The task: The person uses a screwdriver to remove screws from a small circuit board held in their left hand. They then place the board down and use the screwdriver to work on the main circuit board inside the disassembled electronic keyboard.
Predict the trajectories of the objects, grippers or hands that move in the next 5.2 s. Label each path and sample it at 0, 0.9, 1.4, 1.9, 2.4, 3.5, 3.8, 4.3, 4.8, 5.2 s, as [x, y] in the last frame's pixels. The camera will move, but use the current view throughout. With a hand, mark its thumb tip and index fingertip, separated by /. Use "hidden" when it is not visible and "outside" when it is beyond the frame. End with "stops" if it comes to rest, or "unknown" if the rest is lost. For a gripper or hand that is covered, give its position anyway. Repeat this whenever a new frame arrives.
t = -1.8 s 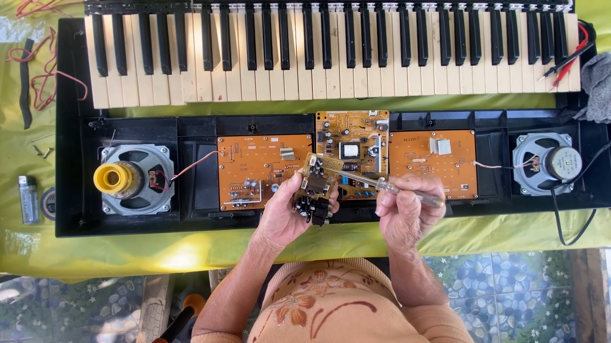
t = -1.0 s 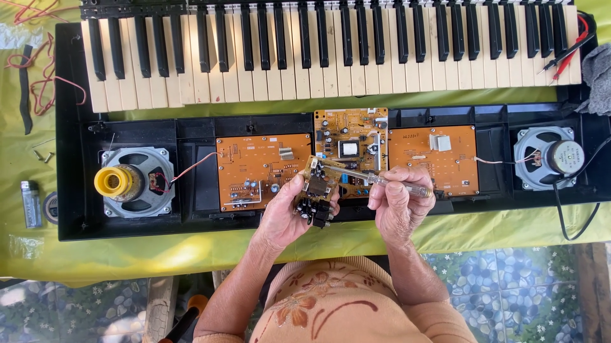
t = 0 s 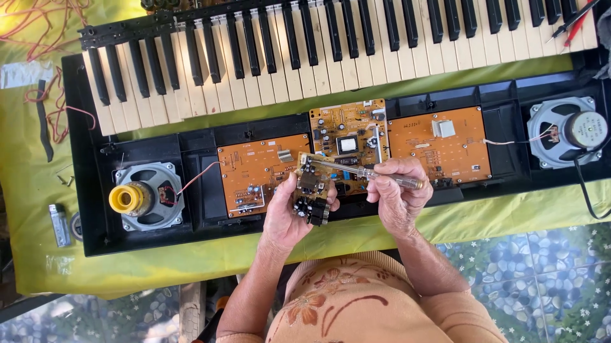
small circuit board with audio jacks: [312, 188] [303, 182] [304, 182] [304, 182] [300, 181] [290, 190] [288, 192] [293, 195] [300, 197] [302, 195]
clear-handled screwdriver: [369, 173] [375, 180] [374, 180] [369, 183] [354, 190] [341, 213] [346, 224] [345, 221] [364, 219] [361, 214]
left hand: [292, 171]/[326, 172] [283, 166]/[315, 166] [284, 166]/[315, 167] [283, 167]/[314, 167] [282, 167]/[308, 168] [280, 175]/[302, 185] [279, 178]/[302, 178] [282, 181]/[306, 194] [289, 181]/[320, 190] [286, 178]/[316, 192]
right hand: [381, 175]/[381, 172] [388, 178]/[388, 178] [389, 178]/[388, 178] [380, 184]/[382, 184] [356, 193]/[361, 193] [342, 223]/[340, 219] [348, 235]/[345, 230] [338, 232]/[347, 229] [357, 230]/[369, 223] [360, 224]/[361, 219]

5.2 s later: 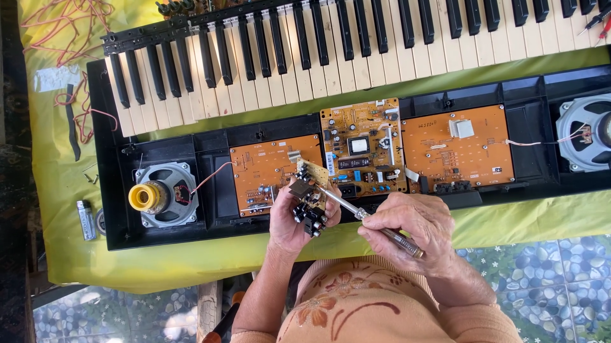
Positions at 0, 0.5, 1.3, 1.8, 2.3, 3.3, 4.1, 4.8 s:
clear-handled screwdriver: [365, 217] [372, 210] [375, 208] [374, 201] [372, 194] [358, 206] [353, 208] [370, 211]
left hand: [293, 179]/[323, 193] [298, 177]/[326, 186] [299, 177]/[331, 184] [300, 179]/[332, 178] [298, 178]/[327, 174] [295, 179]/[324, 179] [289, 177]/[316, 192] [288, 179]/[317, 185]
right hand: [364, 227]/[364, 223] [370, 222]/[370, 217] [374, 217]/[376, 215] [371, 207]/[375, 203] [370, 199]/[377, 198] [358, 208]/[357, 212] [357, 215]/[355, 211] [383, 242]/[377, 220]

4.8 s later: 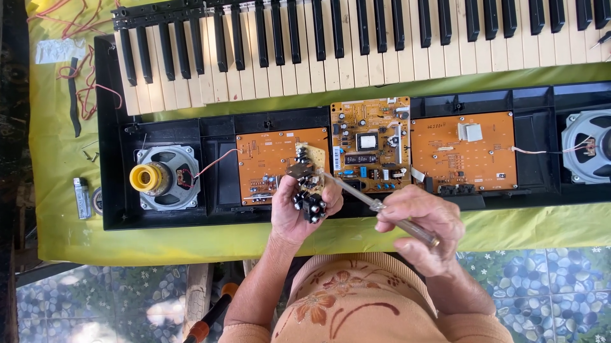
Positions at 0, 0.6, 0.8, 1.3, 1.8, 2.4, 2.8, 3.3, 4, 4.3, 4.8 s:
small circuit board with audio jacks: [308, 183] [315, 152] [321, 130] [343, 33] [336, 33] [337, 35] [346, 35] [345, 48] [336, 26] [332, 28] [337, 36]
clear-handled screwdriver: [380, 208] [426, 176] [437, 161] [510, 52] [455, 54] [397, 98] [391, 87] [379, 88] stops
left hand: [295, 171]/[325, 179] [297, 155]/[325, 130] [305, 133]/[323, 107] [340, 45]/[345, 5] [332, 45]/[332, 32] [348, 55]/[341, 17] [344, 49]/[349, 23] [326, 66]/[338, 55] [314, 37]/[344, 41] [338, 60]/[335, 46] [350, 64]/[341, 41]
right hand: [391, 239]/[387, 217] [440, 184]/[432, 168] [452, 172]/[457, 158] [543, 61]/[543, 47] [482, 67]/[477, 54] [391, 110]/[405, 104] [390, 108]/[395, 99] [372, 110]/[377, 99] [379, 108]/[380, 99] [372, 104]/[371, 94] [378, 102]/[379, 95]

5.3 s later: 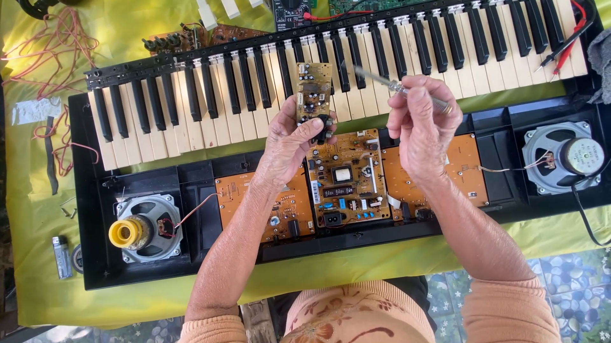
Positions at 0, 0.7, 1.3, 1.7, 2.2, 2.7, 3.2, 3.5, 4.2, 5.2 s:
small circuit board with audio jacks: [314, 101] [320, 106] [316, 104] [317, 105] [316, 108] [341, 125] [347, 109] [334, 104] [297, 102] [298, 102]
clear-handled screwdriver: [399, 89] [389, 98] [386, 100] [386, 104] [433, 87] [396, 121] [421, 126] [406, 131] [382, 123] [329, 147]
left hand: [325, 121]/[318, 99] [329, 126]/[323, 100] [327, 125]/[318, 98] [331, 130]/[320, 102] [323, 136]/[320, 109] [342, 150]/[340, 119] [316, 137]/[324, 93] [328, 138]/[308, 79] [305, 118]/[291, 78] [310, 115]/[289, 99]
right hand: [418, 87]/[407, 83] [412, 82]/[394, 89] [407, 88]/[395, 93] [402, 97]/[396, 99] [466, 84]/[450, 92] [374, 104]/[374, 106] [385, 104]/[385, 109] [379, 100]/[374, 109] [371, 105]/[373, 86] [330, 184]/[338, 166]

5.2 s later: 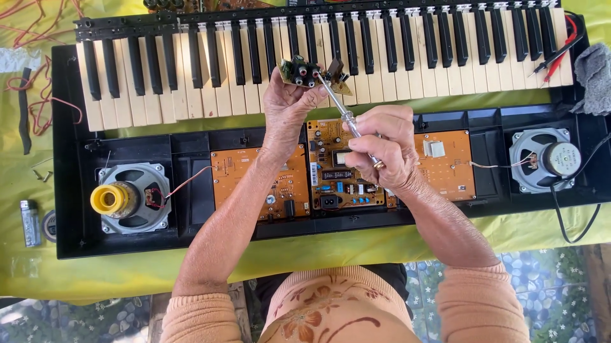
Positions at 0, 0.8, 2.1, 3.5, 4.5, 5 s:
small circuit board with audio jacks: [313, 75] [295, 67] [298, 63] [301, 60] [292, 53] [303, 49]
clear-handled screwdriver: [348, 119] [350, 103] [356, 95] [356, 100] [339, 101] [347, 97]
left hand: [324, 90]/[304, 72] [315, 81]/[285, 63] [316, 81]/[292, 57] [309, 77]/[288, 58] [305, 75]/[275, 43] [278, 64]/[291, 43]
right hand: [346, 157]/[356, 139] [354, 121]/[364, 114] [361, 110]/[369, 98] [361, 115]/[368, 106] [343, 112]/[339, 88] [344, 102]/[346, 87]

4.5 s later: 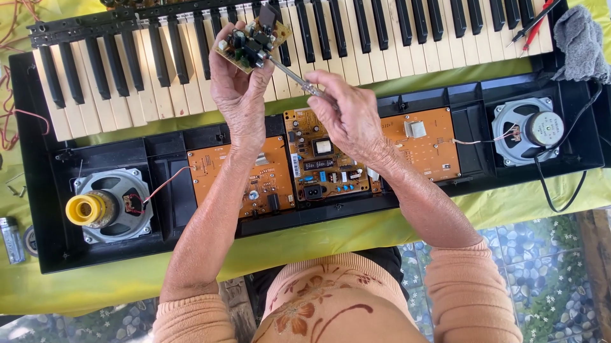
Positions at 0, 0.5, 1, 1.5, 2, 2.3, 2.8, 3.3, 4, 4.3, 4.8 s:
small circuit board with audio jacks: [252, 41] [265, 36] [261, 41] [258, 46] [265, 38] [270, 32] [269, 31] [269, 27] [281, 18] [292, 7] outside
clear-handled screwdriver: [310, 89] [318, 83] [321, 81] [323, 82] [325, 78] [325, 74] [323, 78] [323, 77] [334, 70] [344, 64] [351, 58]
left hand: [270, 63]/[232, 32] [237, 54]/[254, 30] [221, 48]/[246, 30] [219, 44]/[254, 37] [233, 49]/[255, 28] [293, 69]/[247, 25] [274, 66]/[243, 25] [279, 56]/[245, 24] [288, 54]/[257, 18] [302, 41]/[268, 5] [310, 30]/outside
right hand: [314, 100]/[310, 75] [316, 89]/[317, 73] [321, 84]/[321, 72] [319, 83]/[317, 69] [320, 81]/[322, 68] [323, 76]/[322, 65] [321, 79]/[320, 70] [322, 81]/[322, 68] [334, 71]/[332, 62] [341, 68]/[343, 56] [348, 60]/[348, 55]

